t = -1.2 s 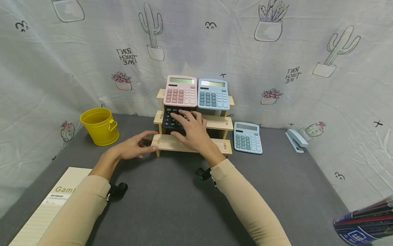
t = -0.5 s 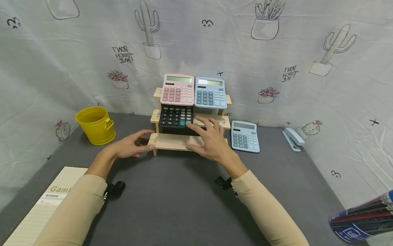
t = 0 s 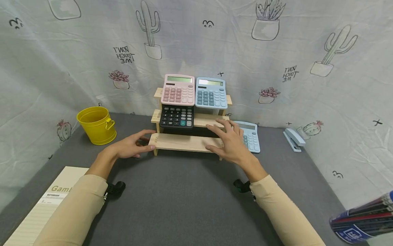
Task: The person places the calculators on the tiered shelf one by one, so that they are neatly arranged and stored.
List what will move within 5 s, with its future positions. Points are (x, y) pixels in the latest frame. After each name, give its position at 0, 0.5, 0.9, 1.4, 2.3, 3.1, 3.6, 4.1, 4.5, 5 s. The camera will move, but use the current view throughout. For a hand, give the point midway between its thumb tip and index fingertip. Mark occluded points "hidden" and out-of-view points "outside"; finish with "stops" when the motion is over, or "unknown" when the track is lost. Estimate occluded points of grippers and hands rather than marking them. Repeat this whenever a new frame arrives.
light blue calculator: (246, 137) (246, 137) (246, 137) (246, 137) (245, 136) (245, 135) (247, 133) (248, 131) (244, 132) (231, 130)
right hand: (205, 136) (229, 133) (235, 131) (235, 130) (235, 132) (239, 130) (241, 129) (241, 129) (236, 130) (223, 131)

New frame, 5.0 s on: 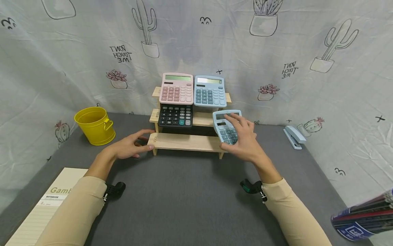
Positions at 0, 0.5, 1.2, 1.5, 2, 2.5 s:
light blue calculator: (230, 128) (219, 127) (209, 124) (209, 121) (209, 122) (207, 118)
right hand: (222, 130) (210, 129) (198, 124) (197, 121) (199, 126) (199, 123)

